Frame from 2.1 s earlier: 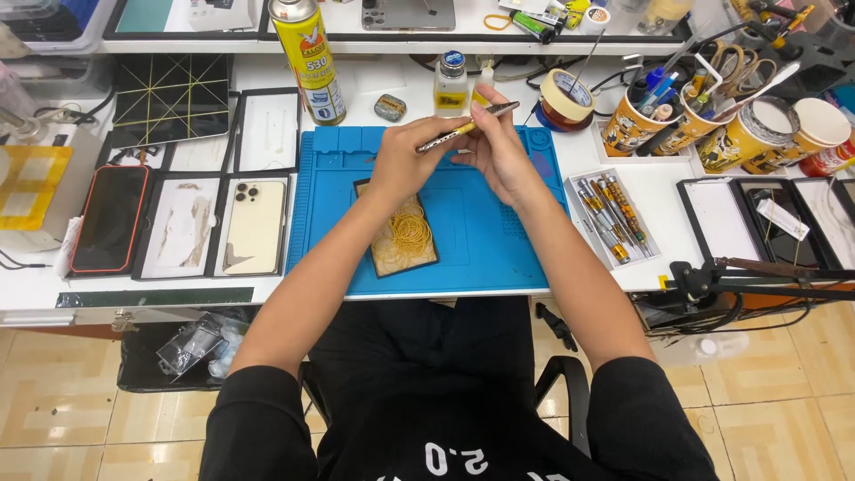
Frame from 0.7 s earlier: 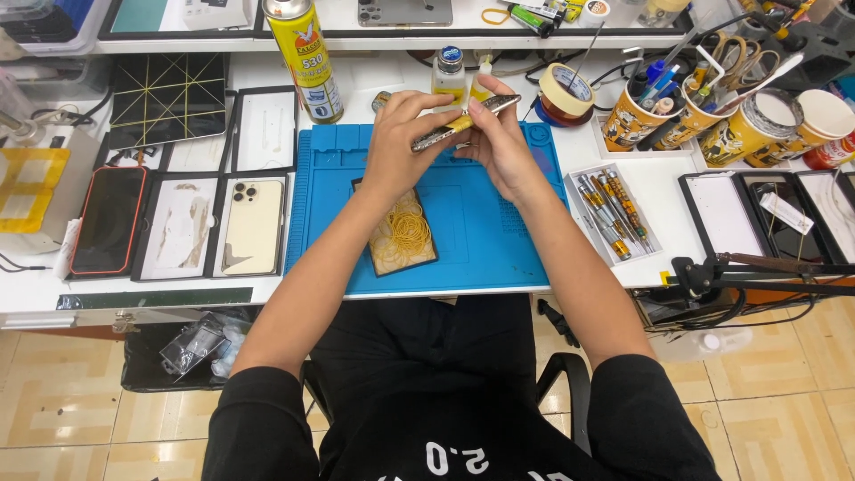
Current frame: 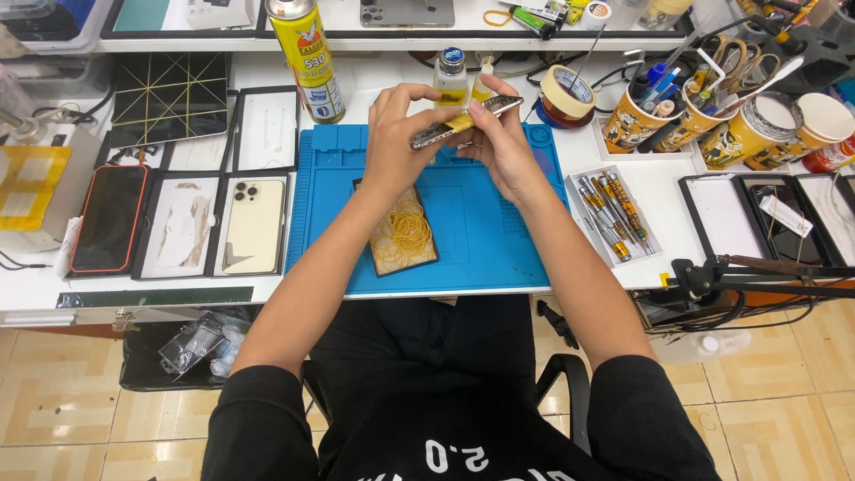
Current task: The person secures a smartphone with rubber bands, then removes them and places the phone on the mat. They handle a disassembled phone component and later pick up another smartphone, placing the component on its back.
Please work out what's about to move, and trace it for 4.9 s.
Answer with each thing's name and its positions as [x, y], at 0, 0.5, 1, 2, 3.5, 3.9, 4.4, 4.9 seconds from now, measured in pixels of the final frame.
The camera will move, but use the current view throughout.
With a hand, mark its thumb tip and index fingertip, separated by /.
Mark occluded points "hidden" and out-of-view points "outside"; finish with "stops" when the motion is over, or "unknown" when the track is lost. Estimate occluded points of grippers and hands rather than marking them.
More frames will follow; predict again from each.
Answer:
gold smartphone wrapped in rubber bands: [465, 123] [466, 125] [466, 125] [467, 124] [446, 132] [445, 113] [433, 133] [436, 140]
left hand: [450, 133]/[458, 111] [445, 132]/[469, 112] [454, 131]/[467, 111] [452, 140]/[464, 114] [432, 135]/[455, 123] [393, 75]/[417, 95] [418, 96]/[423, 95] [440, 140]/[421, 89]
right hand: [473, 106]/[479, 81] [475, 106]/[478, 81] [473, 107]/[478, 78] [474, 107]/[478, 82] [470, 99]/[456, 96] [471, 117]/[474, 88] [454, 125]/[443, 131] [447, 131]/[449, 134]

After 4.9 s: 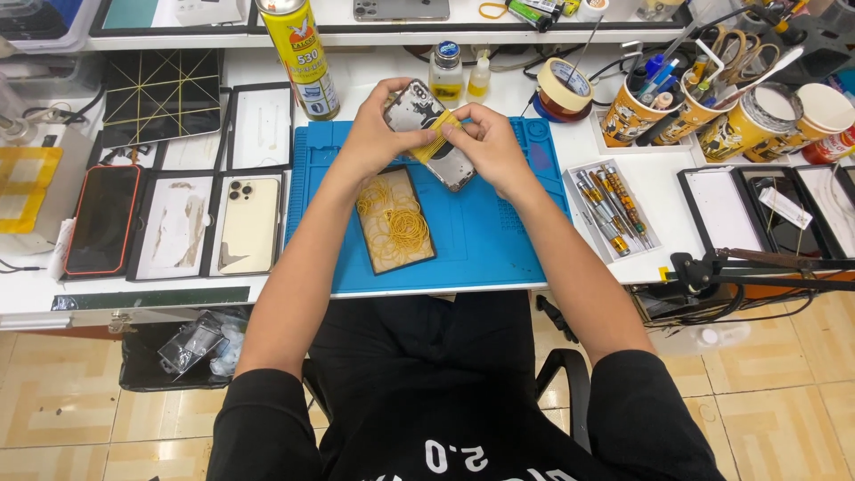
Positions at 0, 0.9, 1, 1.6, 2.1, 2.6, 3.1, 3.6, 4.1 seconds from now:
gold smartphone wrapped in rubber bands: [432, 135] [441, 122] [442, 122] [433, 133] [452, 135] [454, 138] [446, 174] [436, 182] [430, 171]
thin yellow rubber band: hidden hidden hidden hidden hidden [407, 213] [409, 112] [420, 142] [406, 126]
left hand: [436, 135]/[416, 84] [432, 126]/[418, 98] [435, 126]/[407, 82] [427, 106]/[414, 98] [406, 221]/[398, 219] [402, 210]/[401, 205] [409, 105]/[403, 96] [409, 117]/[408, 111] [380, 98]/[380, 99]
right hand: [442, 126]/[444, 129] [454, 115]/[453, 108] [452, 114]/[456, 93] [430, 138]/[424, 118] [461, 116]/[459, 111] [462, 119]/[457, 111] [445, 150]/[431, 107] [431, 159]/[420, 148] [432, 152]/[439, 131]

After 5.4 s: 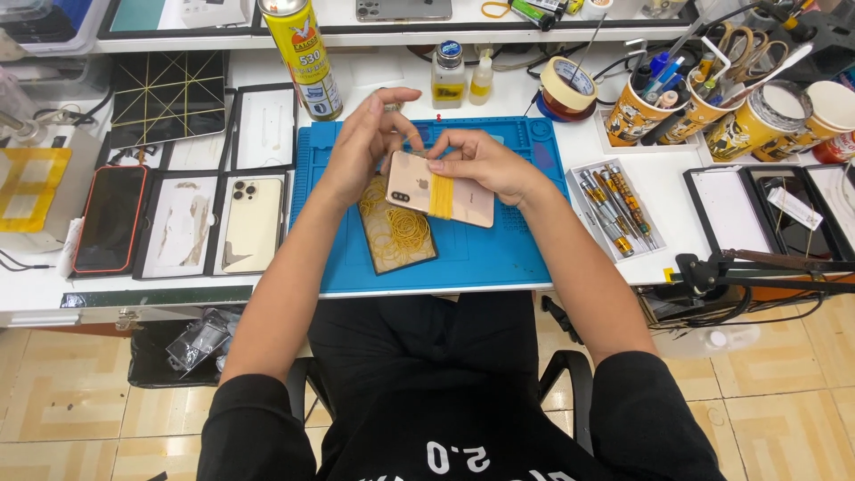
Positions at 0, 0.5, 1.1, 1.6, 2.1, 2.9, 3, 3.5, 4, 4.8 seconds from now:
gold smartphone wrapped in rubber bands: [441, 191] [487, 119] [457, 190] [456, 142] [449, 138] [445, 149] [442, 154] [440, 156] [442, 159] [452, 137]
thin yellow rubber band: [417, 151] [447, 133] [444, 182] hidden hidden hidden hidden hidden hidden hidden
left hand: [375, 97]/[417, 93] [423, 134]/[430, 153] [424, 152]/[434, 154] [432, 149]/[433, 99] [425, 149]/[412, 82] [429, 170]/[409, 104] [434, 183]/[409, 82] [423, 184]/[418, 92] [421, 191]/[419, 107] [406, 198]/[400, 157]
right hand: [429, 165]/[427, 161] [496, 90]/[484, 94] [444, 165]/[439, 160] [464, 111]/[462, 102] [458, 113]/[462, 113] [449, 124]/[455, 122] [444, 129]/[450, 128] [443, 130]/[458, 131] [441, 135]/[446, 121] [465, 107]/[459, 112]

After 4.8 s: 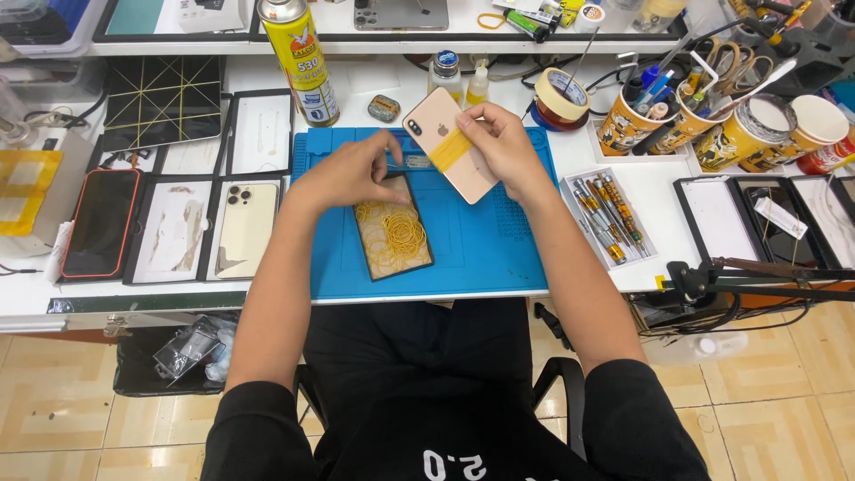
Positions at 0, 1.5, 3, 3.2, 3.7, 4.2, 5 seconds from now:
gold smartphone wrapped in rubber bands: [450, 146] [445, 167] [464, 143] [466, 151] [452, 199] [444, 157] [449, 160]
thin yellow rubber band: hidden [392, 185] [430, 149] [425, 154] [440, 190] hidden hidden
left hand: [404, 205]/[398, 164] [390, 179]/[396, 175] [417, 164]/[402, 189] [410, 135]/[385, 177] [421, 151]/[434, 155] [423, 155]/[417, 113] [413, 162]/[417, 113]
right hand: [464, 117]/[457, 122] [449, 139]/[442, 143] [473, 115]/[469, 117] [468, 118]/[465, 124] [437, 171]/[428, 165] [448, 129]/[445, 107] [452, 129]/[450, 120]

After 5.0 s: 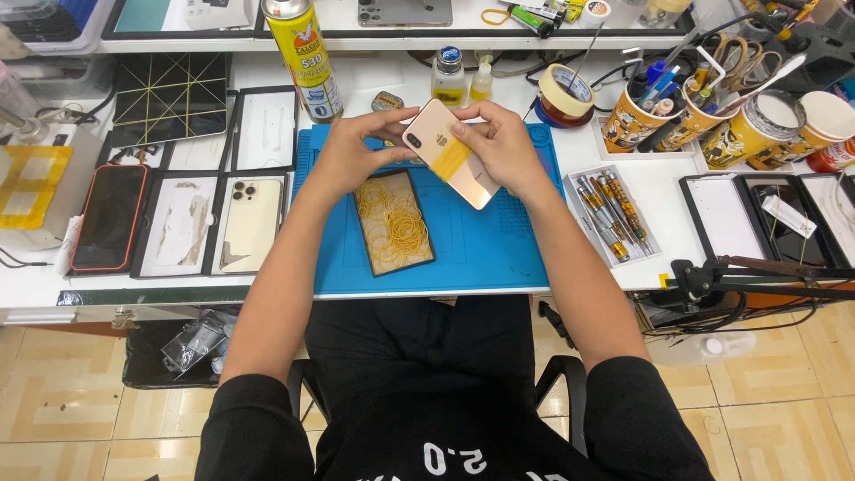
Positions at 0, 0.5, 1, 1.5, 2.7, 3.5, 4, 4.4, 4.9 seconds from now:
gold smartphone wrapped in rubber bands: [450, 155] [448, 158] [446, 158] [446, 158] [449, 130] stops
left hand: [414, 157]/[418, 107] [423, 174]/[420, 106] [419, 174]/[418, 104] [420, 172]/[419, 108] [417, 132]/[417, 120] stops
right hand: [454, 124]/[452, 115] [450, 131]/[452, 123] [449, 129]/[452, 125] [448, 133]/[453, 129] [463, 108]/[463, 100] stops

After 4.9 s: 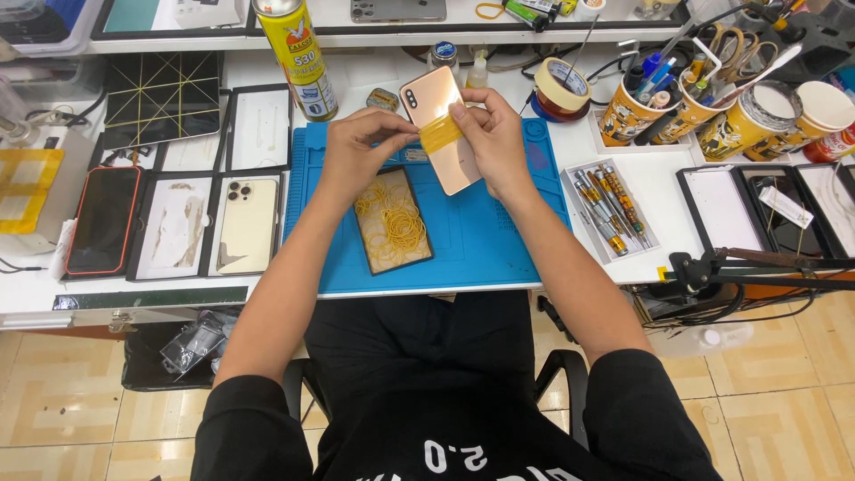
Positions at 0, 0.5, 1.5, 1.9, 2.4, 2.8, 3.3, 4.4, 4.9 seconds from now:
gold smartphone wrapped in rubber bands: [441, 131] [440, 129] [410, 205] [400, 196] [422, 169] [429, 151] [430, 116] [450, 150] [435, 183]
thin yellow rubber band: hidden hidden hidden hidden hidden hidden hidden [400, 205] [399, 132]
left hand: [413, 129]/[415, 121] [414, 137]/[414, 127] [365, 170]/[364, 170] [362, 157]/[364, 157] [372, 158]/[368, 159] [396, 187]/[393, 182] [362, 100]/[391, 128] [400, 205]/[401, 199] [393, 144]/[399, 122]
right hand: [456, 106]/[454, 96] [456, 105]/[472, 101] [410, 180]/[413, 178] [405, 178]/[409, 171] [430, 142]/[427, 134] [438, 127]/[443, 107] [450, 117]/[465, 98] [455, 116]/[454, 133] [424, 160]/[414, 131]

